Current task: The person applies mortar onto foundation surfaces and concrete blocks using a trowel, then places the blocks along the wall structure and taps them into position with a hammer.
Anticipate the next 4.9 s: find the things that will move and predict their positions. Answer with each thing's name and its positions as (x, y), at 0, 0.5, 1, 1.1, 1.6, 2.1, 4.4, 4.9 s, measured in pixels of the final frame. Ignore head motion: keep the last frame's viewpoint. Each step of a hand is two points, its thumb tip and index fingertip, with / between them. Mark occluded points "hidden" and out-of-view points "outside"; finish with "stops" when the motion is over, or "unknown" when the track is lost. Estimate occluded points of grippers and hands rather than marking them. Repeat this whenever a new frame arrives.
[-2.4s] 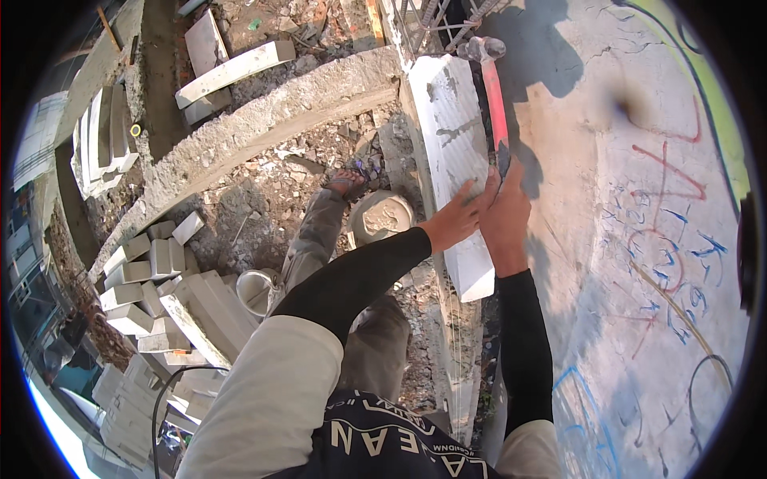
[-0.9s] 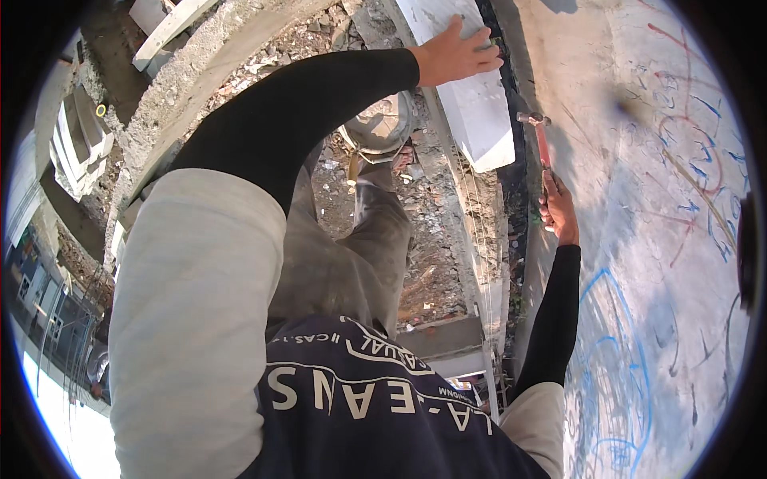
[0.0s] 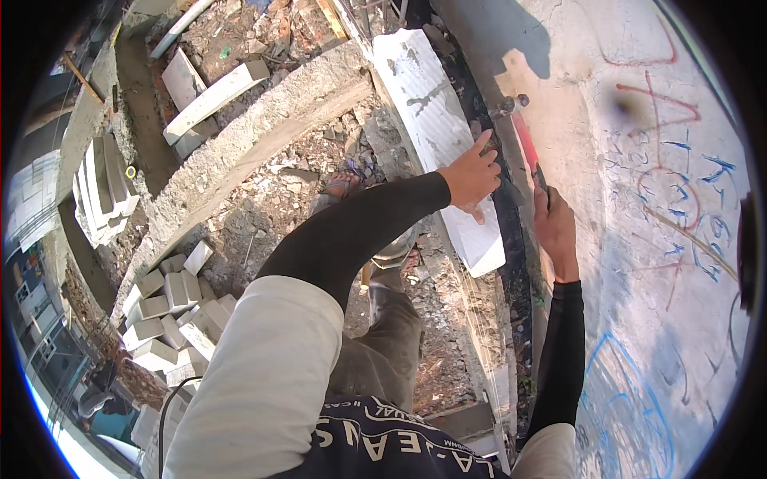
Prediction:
hammer with red and black handle: (529, 146) (463, 74) (440, 64) (437, 70) (490, 93) (511, 239) (440, 75) (440, 79)
left hand: (479, 217)/(485, 176) (495, 210)/(502, 166) (485, 210)/(511, 162) (483, 212)/(505, 158) (482, 212)/(479, 175) (472, 214)/(484, 172) (383, 64)/(374, 69) (284, 119)/(278, 123)
right hand: (539, 189)/(541, 191) (481, 110)/(491, 105) (474, 121)/(483, 102) (470, 125)/(477, 105) (506, 138)/(511, 131) (520, 251)/(519, 259) (467, 128)/(481, 126) (459, 131)/(475, 130)

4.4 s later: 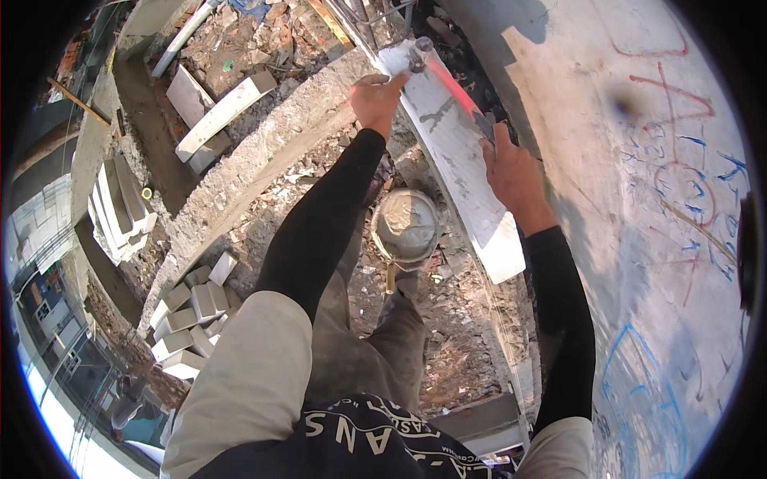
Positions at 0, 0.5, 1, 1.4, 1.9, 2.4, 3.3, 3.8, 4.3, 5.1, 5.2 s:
hammer with red and black handle: (457, 91) (457, 95) (465, 118) (494, 184) (522, 189) (531, 210) (487, 106) (480, 102) (480, 100) (452, 107) (458, 109)
left hand: (397, 78)/(388, 83) (301, 138)/(295, 142) (401, 61)/(391, 51) (410, 61)/(389, 53) (416, 57)/(407, 56) (417, 57)/(406, 54) (426, 81)/(398, 89) (499, 212)/(457, 194) (498, 208)/(456, 195) stops
right hand: (486, 145)/(500, 142) (479, 149)/(495, 147) (489, 175)/(502, 165) (505, 240)/(508, 231) (535, 203)/(537, 202) (539, 228)/(541, 231) (500, 126)/(502, 125) (497, 121)/(500, 123) (492, 119)/(494, 120) (487, 165)/(489, 133) (489, 167)/(491, 136)

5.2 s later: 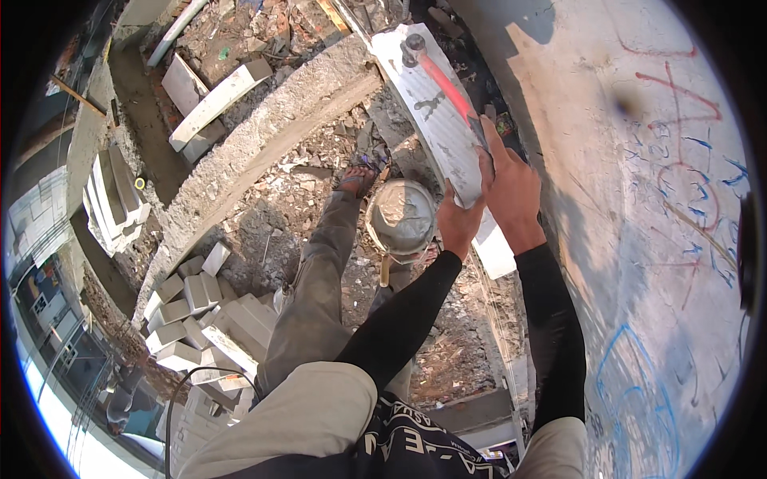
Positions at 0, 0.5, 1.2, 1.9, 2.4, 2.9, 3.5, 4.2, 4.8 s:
hammer with red and black handle: (449, 91) (553, 222) (531, 238) (536, 253) (542, 280) (517, 295) (516, 255) (443, 64) (447, 74)
left hand: (487, 194)/(449, 177) (461, 217)/(437, 197) (459, 191)/(505, 206) (473, 202)/(516, 211) (455, 205)/(512, 198) (462, 188)/(507, 186) (465, 185)/(503, 191) (502, 191)/(518, 163) (508, 193)/(521, 162)
right hand: (483, 153)/(486, 119) (542, 272)/(551, 257) (530, 264)/(527, 260) (532, 279)/(531, 268) (534, 307)/(534, 301) (504, 334)/(508, 333) (510, 302)/(512, 297) (472, 127)/(489, 127) (469, 129)/(487, 128)

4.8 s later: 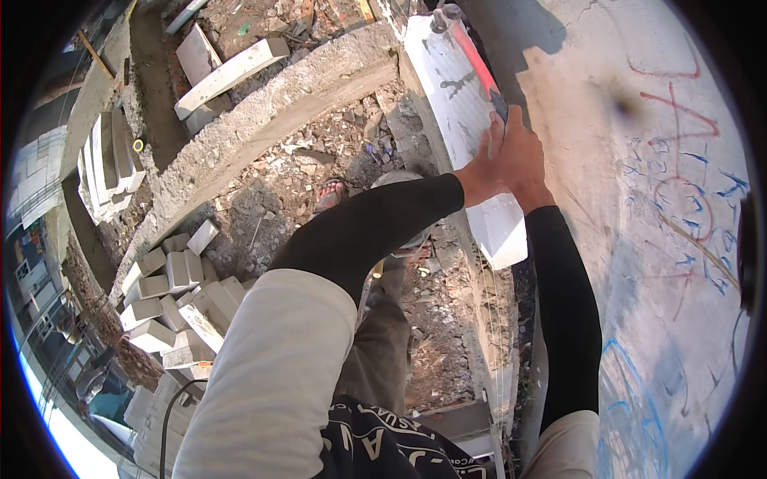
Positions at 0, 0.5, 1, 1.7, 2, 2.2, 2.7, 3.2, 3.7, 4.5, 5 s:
hammer with red and black handle: (478, 66) (556, 168) (522, 195) (530, 146) (519, 136) (507, 112) (501, 84) (486, 83) (496, 86) (515, 279) (498, 278)
left hand: (522, 186)/(537, 157) (484, 172)/(520, 182) (488, 179)/(520, 183) (476, 176)/(517, 186) (482, 180)/(516, 189) (483, 183)/(514, 190) (488, 187)/(517, 190) (497, 187)/(518, 174) (493, 183)/(514, 181) (474, 183)/(521, 185) (466, 160)/(510, 183)
right hand: (493, 118)/(509, 120) (565, 191)/(563, 191) (536, 212)/(532, 216) (537, 170)/(533, 168) (532, 158)/(533, 152) (524, 139)/(523, 135) (520, 112)/(523, 108) (510, 134)/(524, 128) (516, 140)/(528, 134) (511, 320)/(524, 309) (491, 328)/(503, 318)

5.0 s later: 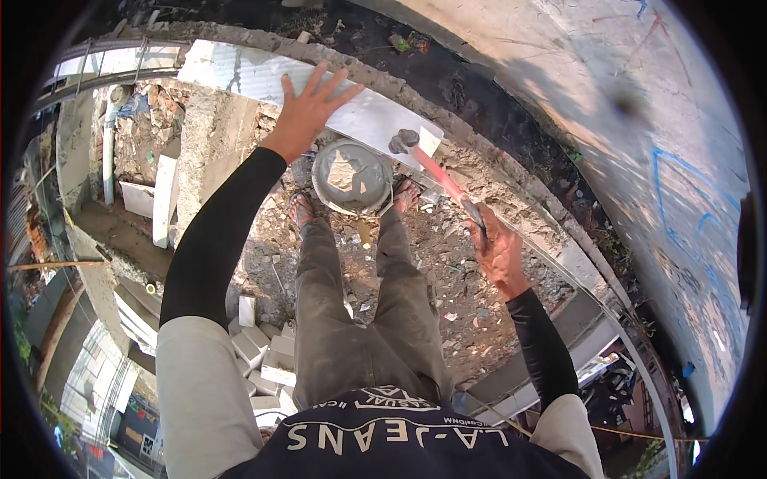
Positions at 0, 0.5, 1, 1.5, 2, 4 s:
hammer with red and black handle: (439, 175) (462, 320) (447, 322) (413, 340) (360, 372) (302, 375)
left hand: (311, 109)/(362, 87) (276, 277)/(274, 269) (260, 314)/(249, 302) (211, 278)/(214, 283) (191, 274)/(192, 271) unknown
right hand: (473, 228)/(479, 209) (450, 341)/(456, 342) (442, 346)/(442, 350) (411, 357)/(410, 365) (358, 380)/(354, 384) (288, 366)/(283, 362)

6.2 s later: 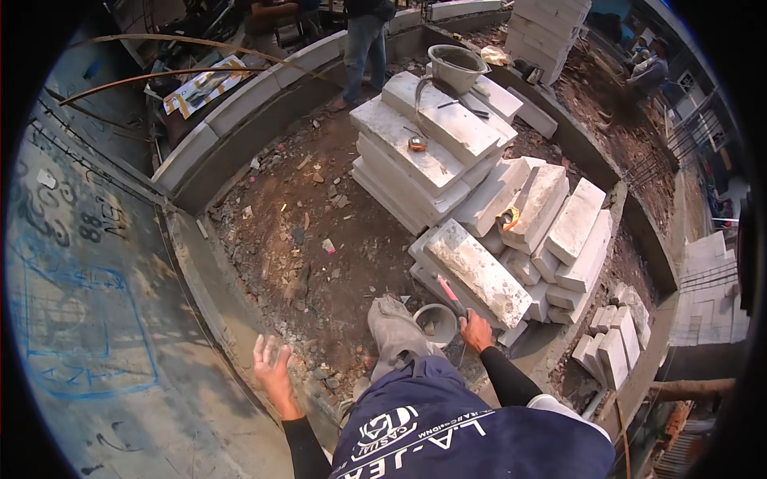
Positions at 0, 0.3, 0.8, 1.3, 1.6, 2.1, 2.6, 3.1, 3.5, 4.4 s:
hammer with red and black handle: (452, 296) (451, 195) (445, 180) stops
left hand: (276, 347)/(253, 337) (288, 356)/(282, 354) (296, 275)/(297, 280) (321, 195)/(304, 189) (323, 184)/(298, 175) (282, 208)/(256, 199) (294, 302)/(286, 299) (309, 255)/(305, 247) (288, 281)/(288, 277) (332, 261)/(330, 255)
right hand: (463, 321)/(471, 316) (459, 224)/(466, 213) (387, 217)/(380, 188) (334, 228)/(327, 219) (322, 238)/(315, 229) (337, 244)/(333, 237) (474, 269)/(483, 275) (455, 270)/(457, 276) (447, 355)/(449, 358) (417, 397)/(415, 397)

